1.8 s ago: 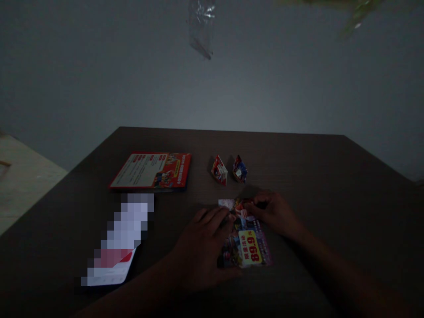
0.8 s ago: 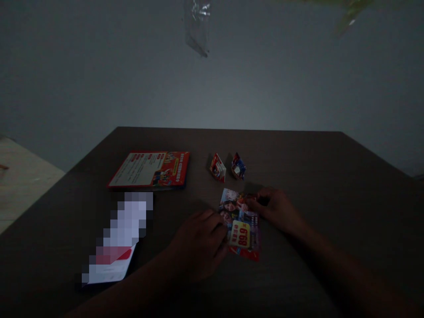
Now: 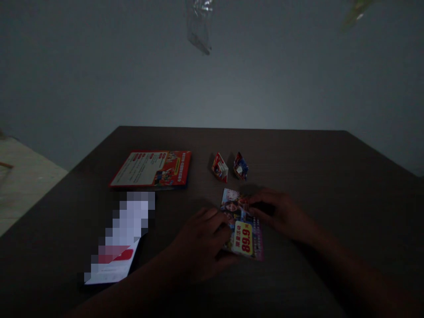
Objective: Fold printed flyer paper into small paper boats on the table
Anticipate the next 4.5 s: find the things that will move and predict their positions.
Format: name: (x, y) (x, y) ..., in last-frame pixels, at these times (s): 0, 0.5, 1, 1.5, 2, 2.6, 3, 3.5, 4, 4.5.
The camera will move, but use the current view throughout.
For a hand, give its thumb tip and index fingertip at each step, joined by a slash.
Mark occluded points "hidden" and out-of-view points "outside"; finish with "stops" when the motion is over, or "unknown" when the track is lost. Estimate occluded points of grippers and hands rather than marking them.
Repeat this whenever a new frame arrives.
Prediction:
colorful flyer with yellow 89.9 price label: (240, 224) (240, 221) (236, 215) (241, 211) (244, 212) (249, 213) (248, 209) (247, 203) (242, 194) (246, 194)
left hand: (237, 259)/(234, 238) (235, 238)/(235, 238) (231, 229)/(233, 230) (219, 230)/(227, 213) (219, 212)/(222, 218) (216, 218)/(220, 209) (211, 213)/(218, 208) (215, 215)/(221, 210) (215, 215)/(220, 219) (217, 215)/(219, 221)
right hand: (251, 211)/(245, 205) (255, 239)/(244, 208) (257, 242)/(239, 222) (263, 216)/(248, 209) (259, 209)/(255, 211) (254, 207)/(250, 205) (266, 194)/(257, 181) (265, 217)/(262, 205) (264, 209)/(263, 214) (263, 205)/(262, 210)

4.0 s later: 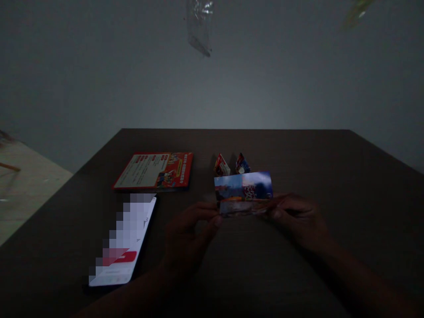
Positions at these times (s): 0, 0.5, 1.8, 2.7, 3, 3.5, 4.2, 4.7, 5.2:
colorful flyer with yellow 89.9 price label: (245, 196) (249, 196) (239, 226) (236, 236) (236, 234) (237, 234) (237, 234) (237, 233) (243, 229)
left hand: (218, 218)/(223, 221) (219, 218)/(222, 224) (222, 221)/(229, 222) (226, 228)/(231, 227) (225, 225)/(229, 227) (226, 226)/(230, 226) (224, 227)/(230, 229) (224, 228)/(232, 230) (239, 252)/(247, 238)
right hand: (268, 212)/(266, 216) (266, 208)/(265, 212) (272, 228)/(267, 212) (263, 232)/(259, 217) (258, 230)/(254, 217) (259, 229)/(254, 220) (258, 232)/(254, 225) (260, 231)/(254, 228) (261, 247)/(251, 248)

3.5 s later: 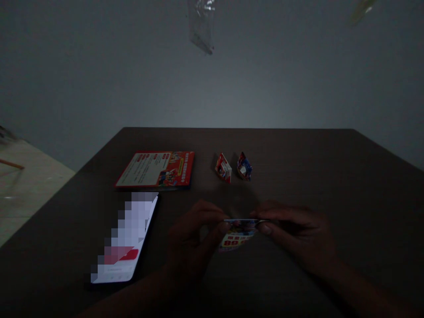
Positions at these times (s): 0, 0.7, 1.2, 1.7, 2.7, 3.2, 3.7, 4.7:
colorful flyer with yellow 89.9 price label: (238, 232) (239, 233) (239, 232) (245, 227) (241, 223) (244, 221) (244, 225) (245, 225)
left hand: (228, 224)/(232, 224) (226, 225)/(232, 227) (226, 226)/(234, 228) (241, 250)/(249, 236) (231, 241)/(236, 246) (227, 238)/(234, 237) (232, 243)/(240, 247) (233, 243)/(242, 246)
right hand: (261, 227)/(257, 218) (261, 230)/(256, 223) (262, 229)/(257, 226) (264, 245)/(253, 247) (270, 246)/(262, 247) (271, 242)/(264, 243) (266, 247)/(259, 246) (270, 250)/(263, 255)

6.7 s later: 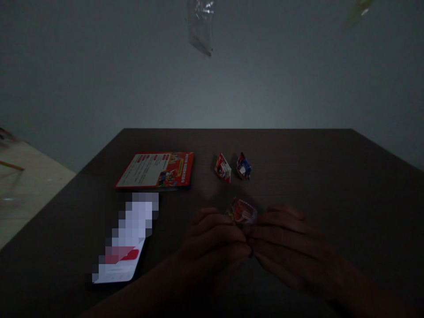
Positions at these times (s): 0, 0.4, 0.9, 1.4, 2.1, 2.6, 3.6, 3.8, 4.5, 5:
colorful flyer with yellow 89.9 price label: (244, 221) (244, 220) (244, 220) (244, 222) (243, 228) (246, 232) (247, 237) (248, 239) stops
left hand: (243, 251)/(250, 255) (242, 254)/(251, 256) (236, 250)/(247, 251) (234, 248)/(244, 252) (226, 241)/(234, 243) (237, 241)/(245, 243) (240, 248)/(251, 248) (241, 248)/(250, 251) (239, 247)/(249, 249) (236, 247)/(247, 248)
right hand: (255, 248)/(248, 243) (257, 249)/(249, 244) (258, 239)/(250, 235) (258, 239)/(251, 235) (263, 232)/(256, 230) (262, 240)/(253, 238) (255, 247)/(250, 249) (256, 248)/(251, 248) (259, 247)/(254, 249) (261, 247)/(254, 248)

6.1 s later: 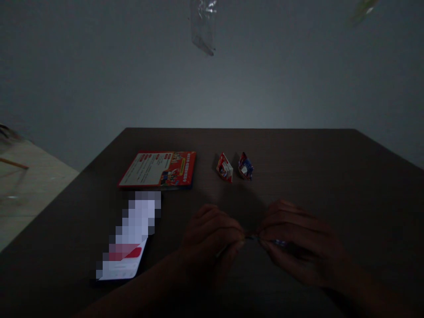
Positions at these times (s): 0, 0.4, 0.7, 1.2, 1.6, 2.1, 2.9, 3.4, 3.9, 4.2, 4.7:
left hand: (235, 241)/(246, 245) (238, 242)/(249, 243) (240, 241)/(250, 243) (238, 241)/(248, 244) (237, 241)/(246, 244) (234, 239)/(245, 241) (233, 237)/(243, 240) (232, 235)/(241, 237) (225, 232)/(233, 216) (219, 230)/(233, 217) (227, 229)/(240, 215)
right hand: (267, 242)/(259, 244) (267, 241)/(259, 243) (266, 242)/(257, 243) (267, 241)/(260, 242) (269, 241)/(262, 242) (270, 237)/(264, 239) (272, 234)/(264, 235) (272, 231)/(264, 231) (276, 213)/(274, 211) (277, 208)/(275, 202) (277, 205)/(272, 199)

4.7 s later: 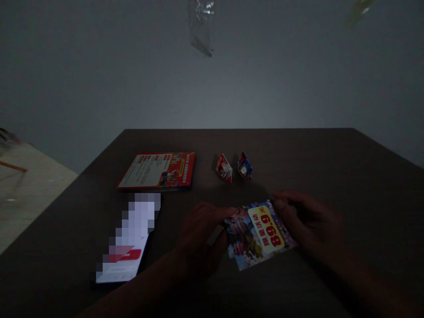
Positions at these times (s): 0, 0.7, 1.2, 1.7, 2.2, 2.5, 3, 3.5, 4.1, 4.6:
colorful flyer with yellow 89.9 price label: (258, 234) (245, 217) (243, 226) (243, 224) (241, 221) (242, 216) (238, 209) (246, 231) (234, 221) (234, 224)
left hand: (227, 229)/(240, 215) (223, 213)/(220, 213) (229, 222)/(225, 229) (231, 221)/(227, 228) (228, 233)/(231, 216) (236, 228)/(233, 227) (236, 221)/(226, 196) (229, 225)/(230, 220) (230, 231)/(237, 224) (228, 233)/(234, 229)
right hand: (278, 205)/(272, 199) (266, 232)/(264, 211) (248, 246)/(235, 230) (253, 241)/(233, 223) (249, 232)/(239, 227) (256, 224)/(253, 205) (258, 223)/(248, 216) (246, 218)/(243, 213) (239, 241)/(233, 233) (238, 242)/(232, 233)

